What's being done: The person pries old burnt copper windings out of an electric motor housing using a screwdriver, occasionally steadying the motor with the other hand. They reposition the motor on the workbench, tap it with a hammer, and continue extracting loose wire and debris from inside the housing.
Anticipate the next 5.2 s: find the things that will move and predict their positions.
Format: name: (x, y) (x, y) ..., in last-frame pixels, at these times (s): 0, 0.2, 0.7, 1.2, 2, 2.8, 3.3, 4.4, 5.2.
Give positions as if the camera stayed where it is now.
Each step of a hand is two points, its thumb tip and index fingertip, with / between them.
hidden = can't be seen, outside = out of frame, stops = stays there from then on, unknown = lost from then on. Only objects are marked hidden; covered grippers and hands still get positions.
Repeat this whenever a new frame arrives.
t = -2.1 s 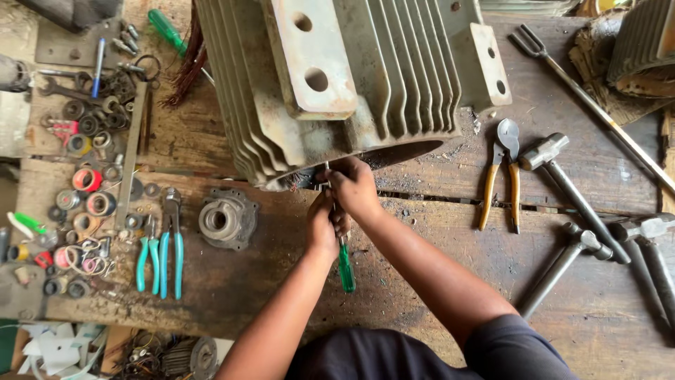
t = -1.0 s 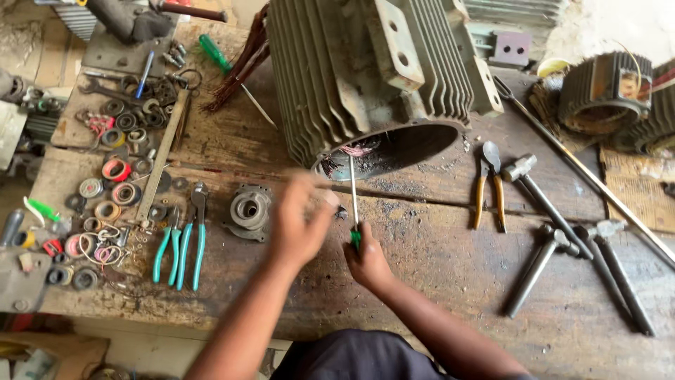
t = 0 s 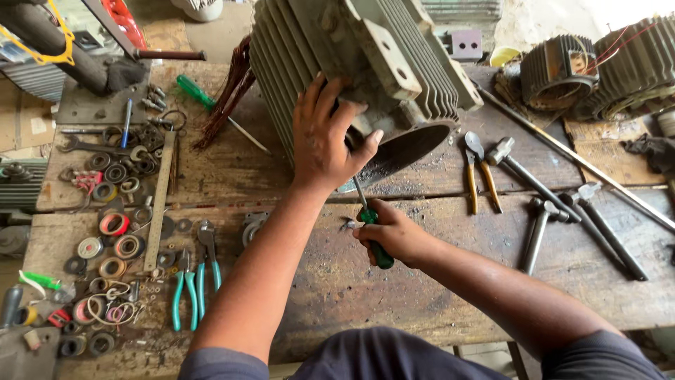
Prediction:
large green-handled screwdriver: (365, 208) (365, 212) (383, 206) (401, 177) (340, 223) (393, 207) (414, 235) (469, 229) (469, 229)
left hand: (381, 131)/(358, 108) (382, 132)/(360, 108) (386, 137)/(363, 112) (381, 133)/(359, 111) (377, 136)/(360, 116) (379, 128)/(359, 101) (373, 195)/(353, 165) outside (412, 282)/(405, 265)
right hand: (358, 234)/(360, 220) (358, 238)/(358, 224) (377, 231)/(382, 216) (403, 206)/(406, 194) (347, 267)/(355, 251) (396, 229)/(394, 215) (424, 258)/(424, 241) (503, 277)/(510, 257) (490, 228)/(484, 225)

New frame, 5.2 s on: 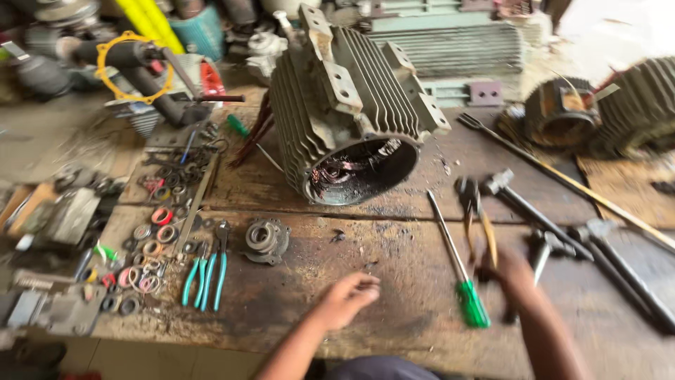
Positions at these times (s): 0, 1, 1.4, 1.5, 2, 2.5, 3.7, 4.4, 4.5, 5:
yellow-handled cable cutters: (475, 214) (398, 265) (397, 259) (400, 260) (415, 267) (342, 201) (348, 206) (334, 204) (335, 206) (344, 206)
left hand: (376, 295)/(376, 283) (340, 167)/(323, 166) (354, 169)/(328, 175) (351, 170)/(328, 177) (382, 218)/(370, 209) (345, 227)/(341, 236) (353, 213)/(350, 220) (346, 204)/(351, 207) (349, 206)/(351, 211) (352, 206)/(356, 212)
right hand: (475, 261)/(470, 258) (434, 312)/(411, 290) (428, 305)/(412, 292) (432, 308)/(416, 296) (463, 318)/(449, 314) (374, 206)/(369, 215) (357, 219)/(361, 226) (339, 220)/(345, 224) (339, 223)/(346, 225) (346, 225)/(353, 220)

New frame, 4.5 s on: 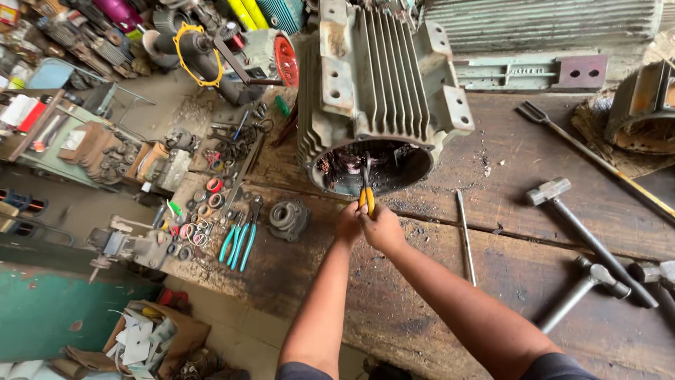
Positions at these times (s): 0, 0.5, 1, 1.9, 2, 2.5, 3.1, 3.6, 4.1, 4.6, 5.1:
yellow-handled cable cutters: (367, 193) (372, 195) (373, 194) (361, 212) (362, 214) (364, 211) (362, 208) (367, 201) (379, 196) (380, 209) (375, 233)
left hand: (372, 197)/(376, 203) (376, 198)/(382, 203) (393, 202)/(393, 221) (376, 226)/(356, 220) (374, 226)/(354, 219) (378, 223)/(365, 224) (374, 222)/(365, 222) (382, 212)/(374, 217) (397, 213)/(388, 218) (405, 226)/(380, 219) (393, 240)/(378, 239)
right hand: (360, 213)/(370, 215) (367, 216)/(377, 211) (358, 220)/(373, 211) (350, 235)/(353, 227) (349, 239)/(351, 230) (354, 238)/(360, 225) (351, 235)/(363, 224) (357, 227)/(370, 216) (361, 222)/(368, 215) (365, 229)/(370, 224) (360, 243)/(368, 232)

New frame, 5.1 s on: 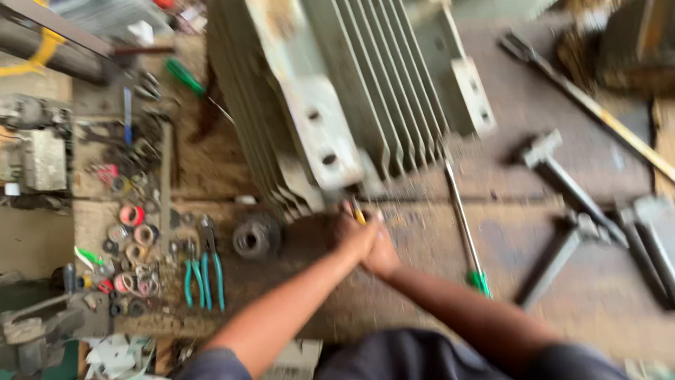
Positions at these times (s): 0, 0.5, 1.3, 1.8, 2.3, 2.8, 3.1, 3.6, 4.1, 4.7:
yellow-handled cable cutters: (359, 214) (352, 189) (353, 204) (346, 182) (359, 195) (350, 182) (354, 185) (357, 197) (344, 192) (341, 203)
left hand: (378, 215)/(359, 214) (382, 200)/(365, 203) (370, 205)/(353, 209) (371, 188)/(353, 192) (372, 195)/(358, 195) (369, 174)/(352, 171) (372, 198)/(348, 195) (347, 179)/(338, 162) (346, 198)/(346, 195) (329, 194)/(324, 168)
right hand: (350, 237)/(353, 219) (342, 221)/(349, 200) (347, 233)/(350, 219) (339, 212)/(344, 196) (352, 222)/(351, 208) (340, 203)/(344, 190) (347, 207)/(349, 195) (351, 213)/(353, 192) (347, 221)/(341, 212) (335, 222)/(340, 212)

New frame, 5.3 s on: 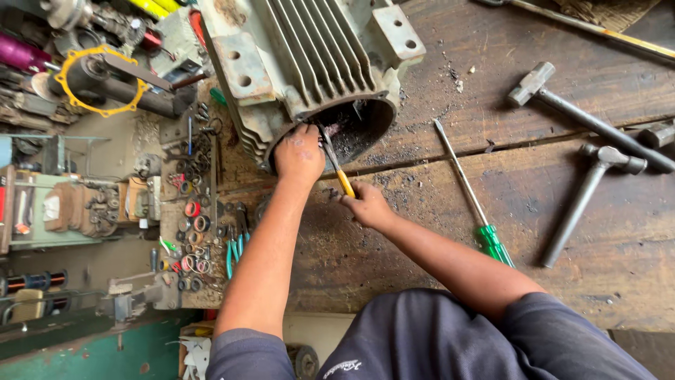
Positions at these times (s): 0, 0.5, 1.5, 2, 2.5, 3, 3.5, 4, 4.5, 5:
yellow-handled cable cutters: (340, 174) (344, 177) (498, 137) stops
small steel ball-peen hammer: (583, 194) (583, 194) (583, 194) (583, 194) (583, 194) (608, 186) (487, 232) (395, 126) (398, 118) (404, 120)
left hand: (312, 146)/(311, 133) (309, 154)/(310, 139) (352, 164)/(332, 133) (331, 168)/(331, 144) (347, 189)/(331, 152) (437, 249)/(431, 224) (366, 219)/(347, 196) (294, 128)/(242, 101) (303, 138)/(254, 105) (304, 137)/(256, 106)
right hand: (337, 198)/(342, 196) (346, 203)/(350, 203) (498, 168)/(508, 152) (353, 163)/(349, 131) (384, 191)/(384, 160) (581, 208)/(619, 187) (505, 224)/(509, 236) (402, 138)/(414, 145) (399, 130)/(409, 138) (414, 129)/(418, 135)

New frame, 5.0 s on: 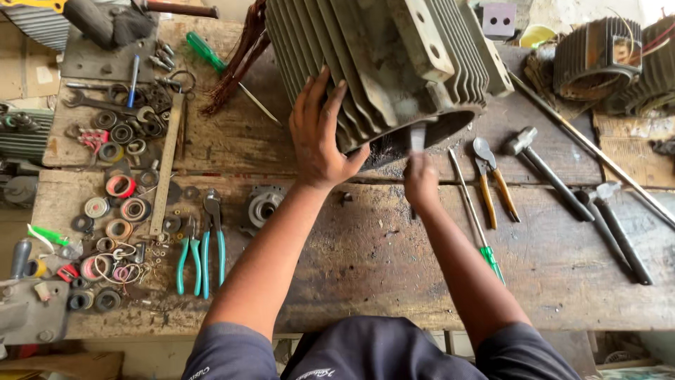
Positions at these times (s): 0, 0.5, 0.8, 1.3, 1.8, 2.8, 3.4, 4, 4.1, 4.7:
small steel ball-peen hammer: (418, 142) (408, 149) (409, 150) (418, 147) (415, 130) (402, 149) (378, 138) (369, 145) (382, 147) (382, 157)
left hand: (368, 134)/(339, 83) (370, 133)/(340, 83) (371, 135)/(343, 83) (369, 130)/(342, 81) (365, 124)/(334, 77) (361, 123)/(330, 79) (338, 129)/(304, 85) (335, 132)/(297, 89) (334, 131)/(296, 88) (327, 128)/(289, 87)
right hand: (417, 153)/(412, 159) (414, 159)/(422, 165) (417, 161)/(426, 167) (418, 164)/(425, 172) (412, 144)/(423, 150) (402, 156)/(408, 164) (367, 148)/(358, 168) (365, 158)/(353, 172) (368, 159)/(356, 175) (361, 175)/(354, 189)

